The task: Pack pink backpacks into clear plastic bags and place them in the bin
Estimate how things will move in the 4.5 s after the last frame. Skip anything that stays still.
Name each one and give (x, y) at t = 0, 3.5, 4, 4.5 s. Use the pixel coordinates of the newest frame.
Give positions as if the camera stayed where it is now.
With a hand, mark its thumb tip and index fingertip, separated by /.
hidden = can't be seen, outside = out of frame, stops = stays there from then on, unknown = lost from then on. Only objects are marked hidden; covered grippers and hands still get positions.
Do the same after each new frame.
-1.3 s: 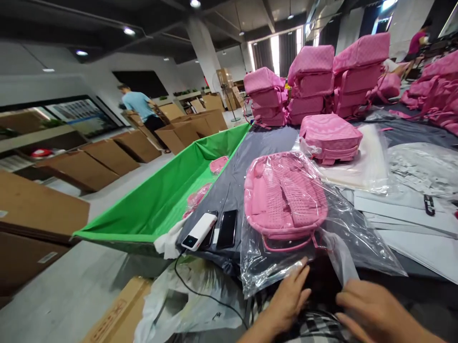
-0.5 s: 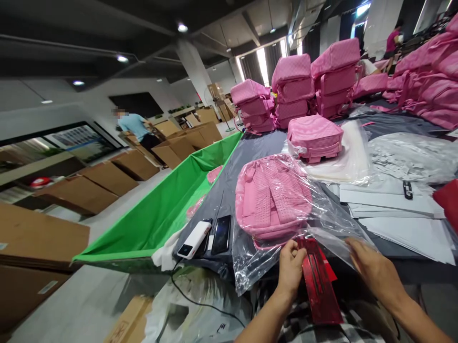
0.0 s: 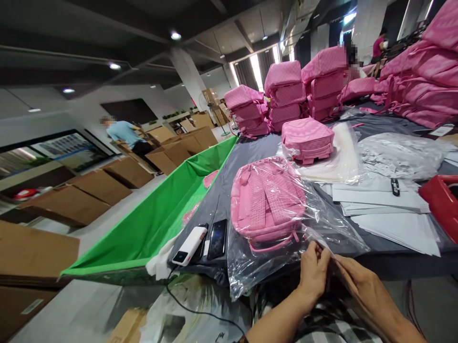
left hand: (324, 250)/(326, 258) (228, 276)/(236, 284) (223, 280)/(229, 272) (231, 297)/(236, 284)

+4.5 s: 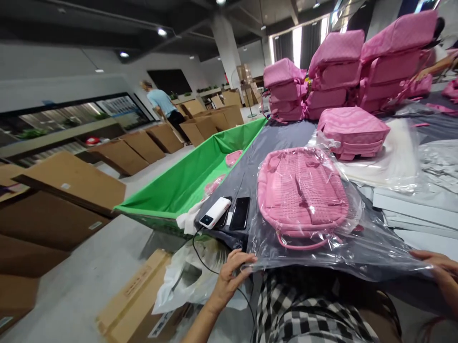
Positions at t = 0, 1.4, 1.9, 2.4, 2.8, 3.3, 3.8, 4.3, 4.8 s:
small pink backpack in clear plastic bag: (303, 198) (305, 196) (298, 198) (299, 196) (306, 197) (303, 194) (302, 193) (298, 195) (293, 197)
left hand: (252, 271)/(257, 260) (287, 223)/(283, 232) (290, 226)/(278, 232) (290, 225)/(277, 231) (288, 224)/(276, 232) (285, 224)/(277, 232) (273, 229)/(273, 226) (271, 222)/(269, 225) (267, 224)/(268, 223)
right hand: (423, 266)/(422, 268) (398, 217)/(393, 222) outside outside (451, 247)/outside (324, 207)/(331, 205) (312, 227)/(325, 217) outside outside

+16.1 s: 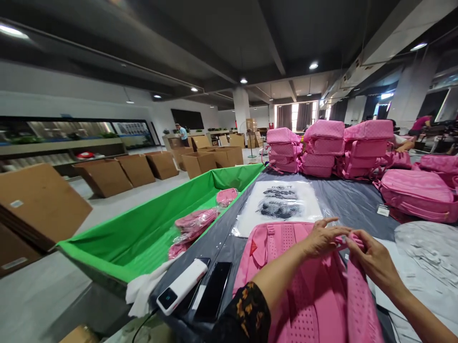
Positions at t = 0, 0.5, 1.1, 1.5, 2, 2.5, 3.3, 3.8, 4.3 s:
large pink camouflage backpack: (304, 286) (306, 303) (293, 283) (297, 301) (304, 317) (302, 299) (308, 326) (303, 313) (300, 309)
left hand: (336, 244)/(351, 238) (304, 295)/(312, 306) (275, 266)/(275, 253) (281, 253)/(279, 237) (284, 257)/(281, 246) (315, 274)/(304, 251) (307, 257)/(298, 242) outside (305, 323)/(306, 317)
right hand: (345, 236)/(347, 239) (341, 235)/(346, 242) (295, 232)/(296, 221) (306, 249)/(303, 238) (305, 248)/(303, 242) (310, 238)/(303, 228) (316, 291)/(315, 266) (300, 309)/(292, 292) outside

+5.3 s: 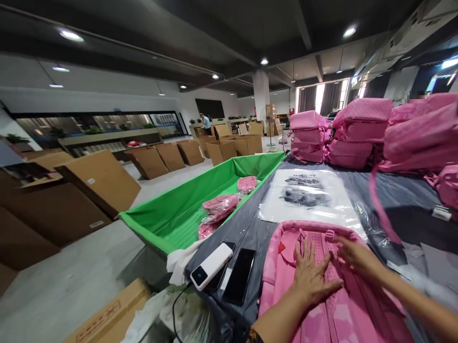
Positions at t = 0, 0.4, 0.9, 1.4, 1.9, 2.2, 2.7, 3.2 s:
large pink camouflage backpack: (326, 291) (309, 254) (306, 251) outside stops
clear plastic bag with printed text: (308, 195) (301, 194) (300, 194) (310, 216) (288, 279) (282, 286) (292, 304) (298, 313)
left hand: (343, 281)/(333, 249) (341, 285)/(330, 251) (339, 277)/(329, 249) (362, 278)/(353, 252) (294, 303)/(304, 309) outside (292, 318)/(294, 337) (290, 320)/(276, 283)

